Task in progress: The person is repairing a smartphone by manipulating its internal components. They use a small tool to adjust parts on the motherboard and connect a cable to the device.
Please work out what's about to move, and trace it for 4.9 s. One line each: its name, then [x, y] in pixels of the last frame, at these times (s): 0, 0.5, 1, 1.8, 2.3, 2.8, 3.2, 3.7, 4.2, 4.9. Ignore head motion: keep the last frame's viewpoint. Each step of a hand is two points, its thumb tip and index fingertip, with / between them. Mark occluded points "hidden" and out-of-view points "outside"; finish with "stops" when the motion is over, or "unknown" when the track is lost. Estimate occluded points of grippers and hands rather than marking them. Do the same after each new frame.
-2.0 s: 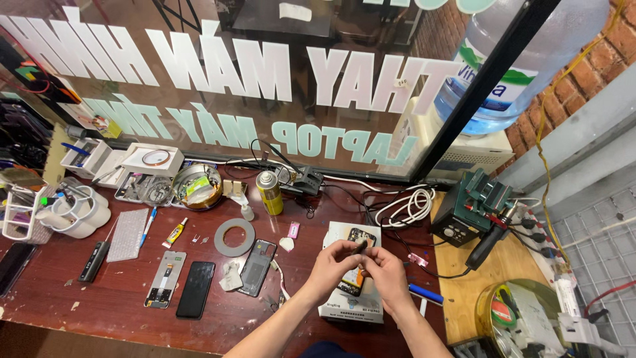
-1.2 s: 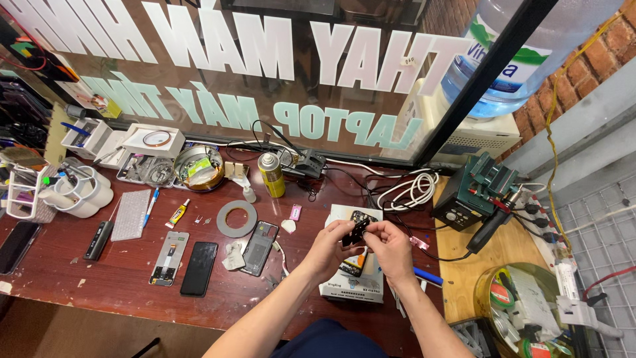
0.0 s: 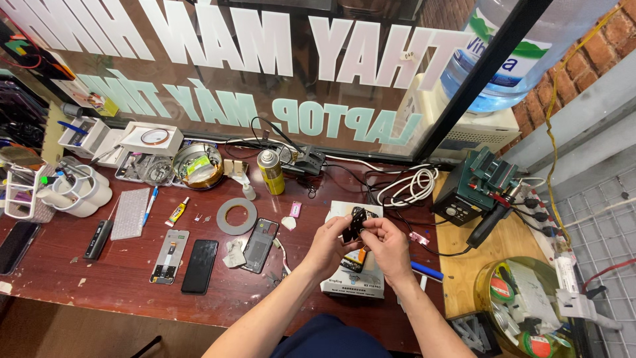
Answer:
left hand: [346, 217]/[354, 221] [348, 217]/[354, 220] [348, 217]/[355, 223] [347, 215]/[358, 222] [344, 218]/[357, 228] [335, 214]/[345, 223] [337, 224]/[341, 219] [351, 222]/[351, 226] [345, 216]/[343, 222] [348, 220]/[347, 223]
right hand: [364, 232]/[363, 225] [366, 232]/[364, 224] [366, 232]/[364, 224] [362, 234]/[363, 230] [360, 234]/[362, 231] [376, 225]/[375, 221] [374, 232]/[371, 226] [362, 240]/[361, 233] [372, 233]/[369, 230] [366, 230]/[366, 224]

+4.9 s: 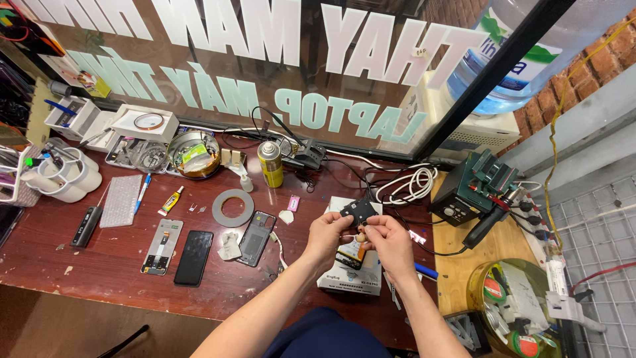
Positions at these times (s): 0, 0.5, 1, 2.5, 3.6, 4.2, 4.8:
black plastic motherboard cover: [359, 212] [362, 213] [366, 215] [374, 220] stops
left hand: [349, 217]/[347, 220] [353, 218]/[352, 224] [356, 221]/[356, 227] [361, 231]/[361, 221] [364, 230]/[362, 223] [361, 226]/[362, 223] [357, 225]/[359, 224]
right hand: [367, 227]/[366, 221] [369, 226]/[369, 225] [370, 225]/[381, 210] [375, 227]/[381, 219] [379, 227]/[382, 222] [378, 229]/[377, 225] [373, 230]/[375, 222]

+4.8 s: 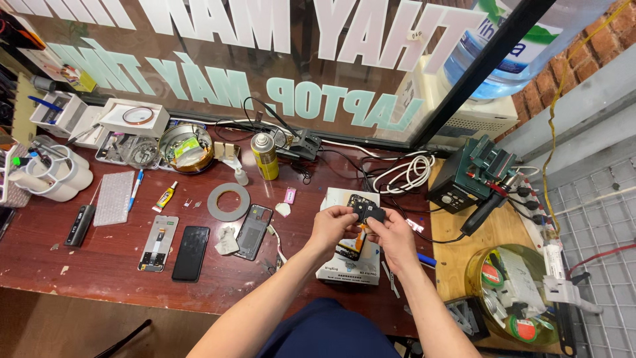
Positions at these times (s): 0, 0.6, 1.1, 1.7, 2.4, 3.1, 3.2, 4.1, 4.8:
black plastic motherboard cover: [370, 213] [356, 219] [358, 225] [348, 239] stops
left hand: [354, 215]/[356, 214] [349, 227]/[349, 219] [351, 235]/[350, 228] [340, 209]/[340, 203] [343, 205]/[340, 204] stops
right hand: [371, 219]/[372, 211] [368, 223]/[365, 223] [372, 225]/[367, 225] [366, 221]/[371, 218] [359, 216]/[359, 213] [359, 211]/[357, 212] stops

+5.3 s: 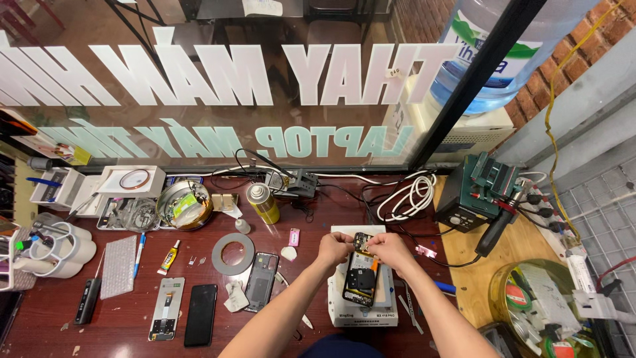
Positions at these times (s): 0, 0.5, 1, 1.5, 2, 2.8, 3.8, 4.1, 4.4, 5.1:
black plastic motherboard cover: [361, 279] [361, 279] [361, 279] [361, 279] [361, 279] [362, 282] [379, 243] [379, 248] [374, 249] [372, 244]
left hand: [353, 249]/[351, 244] [354, 248]/[351, 243] [357, 249]/[350, 244] [356, 249]/[349, 244] [356, 248]/[349, 244] [350, 283]/[344, 273] [366, 254]/[364, 246] [366, 251]/[363, 245] [363, 248]/[360, 242] [350, 246]/[355, 239]
right hand: [369, 249]/[366, 249] [368, 251]/[367, 249] [367, 251]/[366, 249] [368, 250]/[366, 249] [368, 252]/[365, 247] [368, 292]/[370, 269] [392, 240]/[391, 239] [393, 243]/[392, 243] [385, 247]/[384, 246] [387, 242]/[385, 242]

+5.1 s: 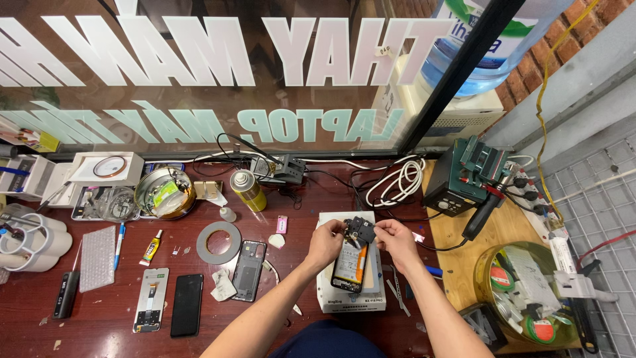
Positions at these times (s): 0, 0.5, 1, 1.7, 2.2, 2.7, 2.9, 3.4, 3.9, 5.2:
opened smartphone with exposed battery: [351, 258] [351, 258] [352, 256] [349, 255] [349, 253] [352, 256] [353, 257] [348, 259] [337, 268] [328, 276]
left hand: [339, 233]/[344, 226] [345, 241]/[342, 237] [349, 245]/[337, 242] [343, 229]/[339, 224] [345, 230]/[338, 225] [348, 232]/[342, 228] [349, 233]/[348, 233] [340, 229]/[345, 219] [337, 228]/[342, 224] [342, 242]/[349, 238]
right hand: [376, 229]/[374, 228] [373, 228]/[371, 228] [369, 227]/[369, 226] [365, 228]/[367, 225] [366, 229]/[370, 225] [368, 229]/[370, 227] [370, 228]/[371, 226] [364, 224]/[359, 223] [359, 229]/[355, 227] [347, 231]/[346, 227]

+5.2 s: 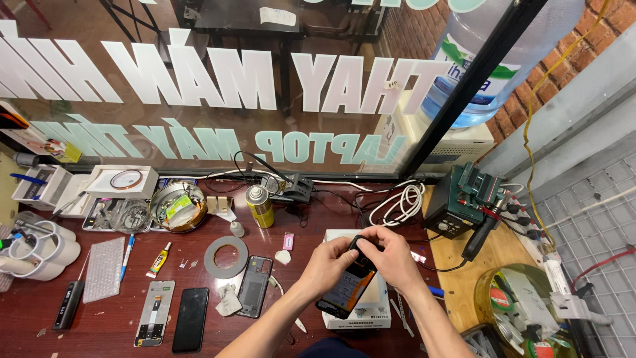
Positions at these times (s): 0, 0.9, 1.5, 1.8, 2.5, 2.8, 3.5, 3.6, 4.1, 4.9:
opened smartphone with exposed battery: [348, 279] [347, 271] [350, 271] [352, 271] [355, 263] [356, 262] [354, 262] [353, 264] [349, 271] [347, 271]
black plastic motherboard cover: [364, 252] [357, 243] [355, 240] [357, 241] [357, 235] [357, 232] [358, 232] [358, 233] [354, 235] [354, 239]
left hand: [356, 253]/[361, 249] [346, 239]/[354, 238] [346, 243]/[354, 236] [346, 243]/[354, 238] [345, 236]/[354, 233] [347, 233]/[355, 229] [351, 248]/[356, 225] [351, 248]/[353, 226] [353, 248]/[357, 228] [346, 251]/[352, 236]
right hand: [360, 242]/[359, 239] [372, 240]/[364, 233] [375, 240]/[368, 237] [369, 248]/[365, 244] [384, 237]/[370, 234] [377, 243]/[369, 240] [373, 248]/[375, 221] [371, 248]/[372, 222] [367, 253]/[360, 220] [377, 246]/[370, 218]

